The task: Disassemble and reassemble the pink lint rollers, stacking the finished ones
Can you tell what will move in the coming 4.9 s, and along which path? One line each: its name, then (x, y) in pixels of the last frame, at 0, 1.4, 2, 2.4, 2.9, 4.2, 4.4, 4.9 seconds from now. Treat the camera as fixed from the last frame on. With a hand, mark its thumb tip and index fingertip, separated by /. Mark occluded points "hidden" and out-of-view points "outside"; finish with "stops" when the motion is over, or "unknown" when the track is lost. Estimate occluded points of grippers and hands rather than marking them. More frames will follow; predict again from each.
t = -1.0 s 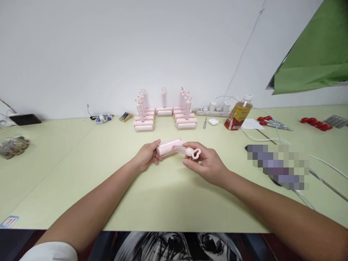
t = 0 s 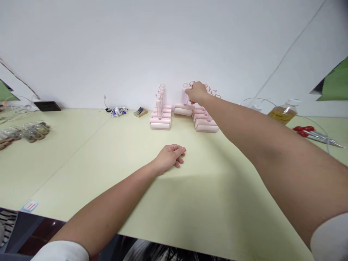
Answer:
pink lint roller frame: (160, 121) (160, 116) (219, 142) (227, 144) (199, 158) (202, 173) (219, 189) (219, 189)
translucent roller cover: (160, 126) (155, 123) (179, 134) (184, 144) (193, 142) stops
white adhesive roll: hidden hidden (206, 141) (212, 143) (189, 151) (196, 155) (189, 146) (192, 151)
clear roller handle tube: (159, 109) (174, 105) (252, 148) (258, 147) (211, 175) (201, 195) (203, 206) (203, 206)
pink heart-shaped handle tip: (158, 97) (189, 89) (296, 156) (307, 152) (238, 207) (208, 230) (194, 233) (194, 233)
left hand: (185, 148)/(186, 154) (166, 131)/(165, 136) (184, 142)/(180, 147) (178, 150)/(173, 135) (193, 153)/(192, 155) (197, 159)/(196, 157) (193, 154)/(190, 144) (192, 155)/(178, 145)
right hand: (186, 93)/(188, 92) (178, 93)/(187, 97) (224, 140)/(225, 142) (235, 141)/(230, 145) (211, 160)/(208, 153) (208, 165)/(215, 157) (206, 164)/(209, 159) (205, 160)/(199, 148)

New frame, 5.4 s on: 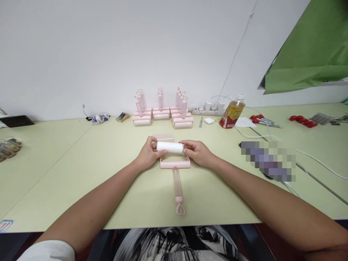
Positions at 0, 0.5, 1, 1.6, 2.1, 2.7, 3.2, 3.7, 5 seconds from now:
pink lint roller frame: (175, 165) (175, 165) (175, 165) (175, 165) (175, 165) (175, 165) (175, 165) (175, 165) (189, 164)
translucent roller cover: (164, 137) (164, 137) (164, 137) (164, 137) (172, 138) (183, 134) stops
white adhesive roll: (170, 147) (171, 146) (172, 147) (190, 136) (188, 134) (201, 127) stops
round pink end cap: (155, 146) (155, 145) (157, 148) (155, 150) hidden hidden hidden (180, 147) (181, 148)
round pink end cap: (184, 149) (184, 149) (183, 151) (182, 154) (182, 154) (182, 154) (191, 149) (194, 147) (196, 146)
clear roller handle tube: (177, 183) (177, 183) (177, 183) (177, 183) (177, 183) (177, 183) (177, 183) (177, 183) (179, 167)
left hand: (169, 151)/(157, 143) (168, 148)/(156, 143) (168, 150)/(162, 147) (161, 151)/(153, 154) (163, 140)/(163, 133) (169, 139)/(167, 132) (170, 152)/(170, 156) (177, 146)/(175, 150) (185, 174)/(182, 170)
right hand: (182, 152)/(177, 146) (184, 151)/(179, 146) (182, 151)/(176, 153) (194, 128)/(193, 129) (188, 125)/(187, 130) (207, 121)/(205, 124) (197, 151)/(191, 154) (196, 147)/(191, 147) (190, 168)/(188, 173)

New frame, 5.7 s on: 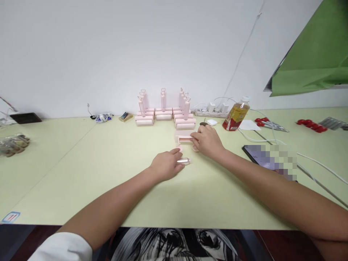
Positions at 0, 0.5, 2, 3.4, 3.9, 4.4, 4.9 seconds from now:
clear roller handle tube: (183, 161) (186, 165) (185, 159) (193, 161) (215, 136) (206, 135) (206, 135)
pink heart-shaped handle tip: hidden hidden hidden hidden (174, 157) (178, 156) (186, 158)
left hand: (183, 165)/(182, 159) (186, 169)/(184, 162) (187, 164)/(185, 152) unknown
right hand: (192, 137)/(193, 138) (190, 141)/(192, 144) (196, 155)/(180, 151) (191, 164)/(186, 160) (207, 138)/(210, 138) (201, 141)/(205, 140) (188, 158)/(189, 161)

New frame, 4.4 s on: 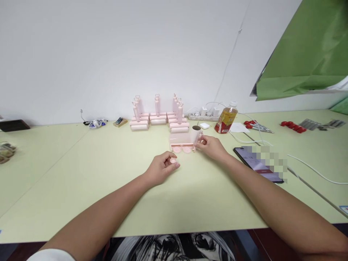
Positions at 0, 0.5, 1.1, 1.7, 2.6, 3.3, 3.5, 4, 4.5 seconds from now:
pink heart-shaped handle tip: (173, 160) (180, 161) (201, 146) (197, 147) stops
pink lint roller frame: (139, 123) (139, 123) (139, 123) (139, 123) (139, 123) (142, 124) (143, 126) (172, 158) (137, 142)
translucent roller cover: (139, 128) (139, 128) (139, 128) (139, 128) hidden (142, 128) (144, 131) (184, 161) (171, 168)
clear roller handle with heart tip: (136, 112) (136, 112) (136, 112) (136, 112) (136, 112) (135, 112) (133, 116) (149, 152) (121, 137)
left hand: (178, 164)/(175, 161) (184, 168)/(178, 162) (177, 165)/(176, 169) (163, 145)/(162, 147) (160, 115)/(154, 111) (142, 122)/(137, 123) (142, 125)/(137, 128) (169, 154)/(167, 161) (131, 133)/(138, 139)
right hand: (195, 144)/(198, 143) (182, 162)/(183, 164) (199, 148)/(201, 151) (194, 160)/(203, 164) (188, 170)/(189, 172) (188, 169)/(188, 170) (187, 167)/(186, 169) (175, 173)/(172, 162) (177, 175)/(174, 160)

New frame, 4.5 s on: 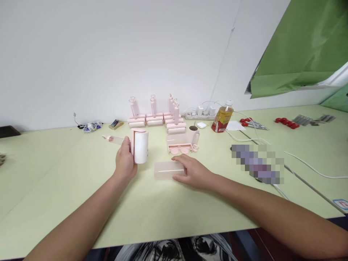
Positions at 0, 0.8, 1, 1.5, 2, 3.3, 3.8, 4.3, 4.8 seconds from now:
pink lint roller frame: (133, 145) (141, 144) (170, 150) (169, 167) (163, 184) (157, 177) stops
translucent roller cover: (169, 170) (157, 156) (154, 153) (146, 145) stops
white adhesive roll: (141, 147) (150, 144) (180, 149) (176, 160) (168, 171) (174, 159) (173, 165) (173, 166) (172, 162)
round pink end cap: hidden hidden hidden hidden hidden (164, 153) (160, 164) (160, 165) (158, 155)
clear roller handle with heart tip: (117, 141) (120, 143) (148, 148) (157, 171) (153, 207) (140, 189) stops
left hand: (127, 136)/(134, 141) (137, 138)/(143, 142) (167, 157)/(165, 148) (161, 156)/(162, 145) (160, 171)/(157, 164) (155, 151)/(153, 158) (159, 165)/(164, 157) (158, 167)/(163, 159) (157, 159)/(163, 152)
right hand: (175, 176)/(171, 161) (152, 141)/(148, 140) (171, 150)/(173, 146) (170, 167)/(170, 158) (163, 180)/(161, 171) (171, 167)/(169, 152) (171, 171)/(170, 159) (171, 171)/(170, 162) (172, 162)/(170, 158)

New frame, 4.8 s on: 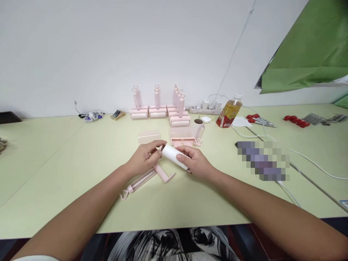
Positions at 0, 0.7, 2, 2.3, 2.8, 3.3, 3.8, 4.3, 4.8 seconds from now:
pink lint roller frame: (163, 173) (163, 173) (163, 173) (163, 173) (163, 173) (163, 173) (163, 173) (166, 168) (181, 169)
white adhesive roll: (175, 156) (194, 141) (186, 144) (180, 147) (128, 133) (130, 134) (132, 134) stops
round pink end cap: hidden (188, 167) (146, 151) stops
clear roller handle with heart tip: (141, 182) (141, 182) (141, 182) (141, 182) (141, 182) (141, 182) (141, 182) (155, 170) (168, 167)
left hand: (160, 152)/(166, 145) (196, 165)/(185, 167) (147, 153)/(141, 152) (183, 151)/(178, 141) (130, 128)/(121, 129) (138, 138)/(122, 130) (139, 142)/(127, 134) (158, 174)/(149, 176) (172, 172)/(161, 169)
right hand: (175, 156)/(172, 152) (194, 142)/(190, 145) (182, 149)/(181, 145) (177, 159)/(177, 144) (179, 154)/(176, 148) (179, 157)/(175, 152) (175, 161)/(172, 157) (172, 159)/(173, 162) (181, 160)/(164, 155)

